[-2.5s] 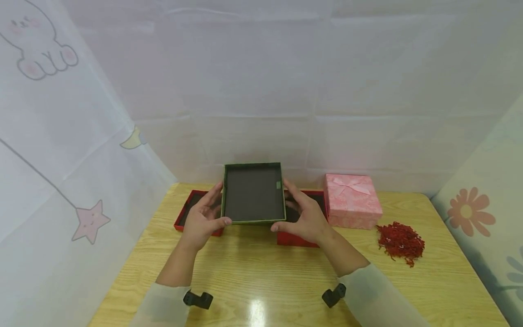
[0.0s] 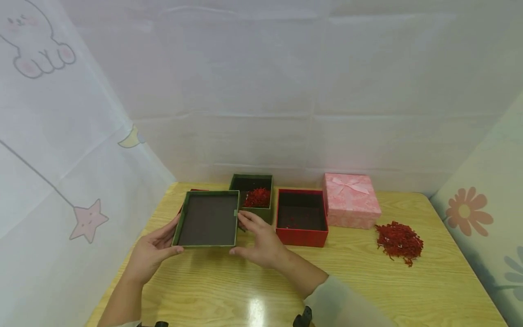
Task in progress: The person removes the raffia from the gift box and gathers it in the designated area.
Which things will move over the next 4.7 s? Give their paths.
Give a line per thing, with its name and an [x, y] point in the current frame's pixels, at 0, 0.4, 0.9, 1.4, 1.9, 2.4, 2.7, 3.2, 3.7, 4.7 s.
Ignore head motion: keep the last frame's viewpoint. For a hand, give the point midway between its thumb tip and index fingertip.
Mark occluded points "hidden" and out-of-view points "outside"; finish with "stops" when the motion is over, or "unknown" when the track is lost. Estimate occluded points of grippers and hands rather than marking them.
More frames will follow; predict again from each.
green box lid: [208, 219] [199, 227] [191, 235] [184, 246] [182, 255] [185, 258] [186, 258] [189, 257] [185, 254] [185, 254]
left hand: [174, 233] [165, 241] [155, 251] [146, 261] [143, 268] [147, 270] [148, 270] [149, 268] [148, 257] [172, 232]
right hand: [227, 232] [219, 240] [210, 250] [201, 263] [198, 271] [200, 274] [200, 274] [202, 270] [205, 263] [220, 238]

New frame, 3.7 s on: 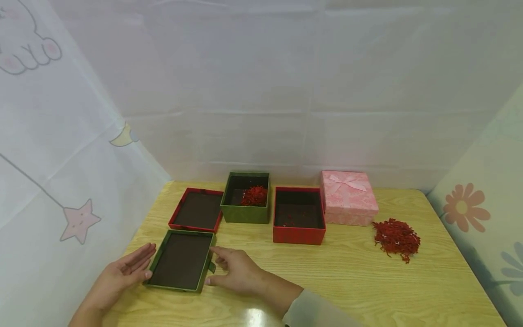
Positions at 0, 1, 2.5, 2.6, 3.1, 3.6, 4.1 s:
left hand: [143, 258] [167, 232] [210, 197] [213, 196] [222, 191] [226, 190] unknown
right hand: [201, 263] [216, 238] [239, 196] [241, 195] [246, 190] stops

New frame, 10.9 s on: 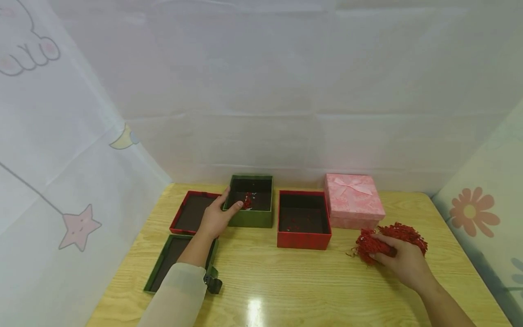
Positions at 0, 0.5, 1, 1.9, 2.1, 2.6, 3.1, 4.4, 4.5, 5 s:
left hand: [228, 195] [228, 195] [227, 193] [259, 190] [271, 193] [298, 196] [317, 198] [329, 205] stops
right hand: [365, 245] [370, 246] [370, 246] [374, 231] [375, 225] [373, 215] [371, 211] [369, 206] stops

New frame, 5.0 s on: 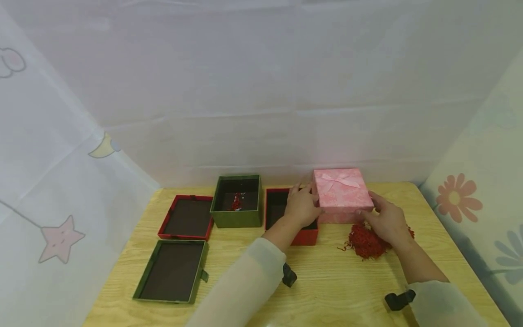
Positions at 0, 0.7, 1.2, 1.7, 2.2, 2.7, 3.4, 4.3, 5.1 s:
pink box lid with bow: [342, 189] [345, 180] [341, 179] [335, 179] [327, 180] [320, 182] [305, 189] [285, 199] [266, 211]
left hand: [316, 203] [316, 191] [309, 192] [299, 190] [290, 191] [279, 194] [267, 198] [248, 210] [230, 223]
right hand: [357, 200] [363, 193] [360, 192] [353, 191] [346, 192] [336, 193] [327, 198] [306, 212] [286, 223]

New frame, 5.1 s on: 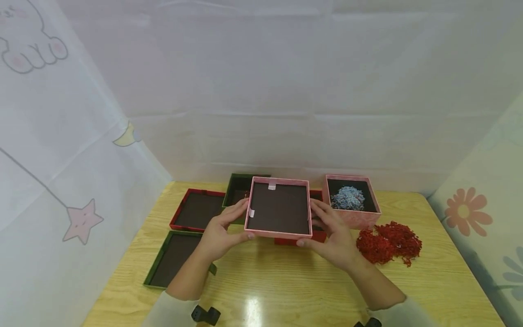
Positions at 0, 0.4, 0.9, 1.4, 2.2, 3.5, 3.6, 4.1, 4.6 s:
pink box lid with bow: [279, 208] [268, 213] [252, 225] [240, 238] [242, 251] [246, 258] stops
left hand: [244, 218] [233, 224] [217, 234] [204, 249] [209, 260] [215, 267] [215, 266] [217, 258] [226, 253]
right hand: [298, 221] [285, 227] [270, 238] [258, 253] [259, 263] [263, 270] [263, 270] [265, 266] [270, 262]

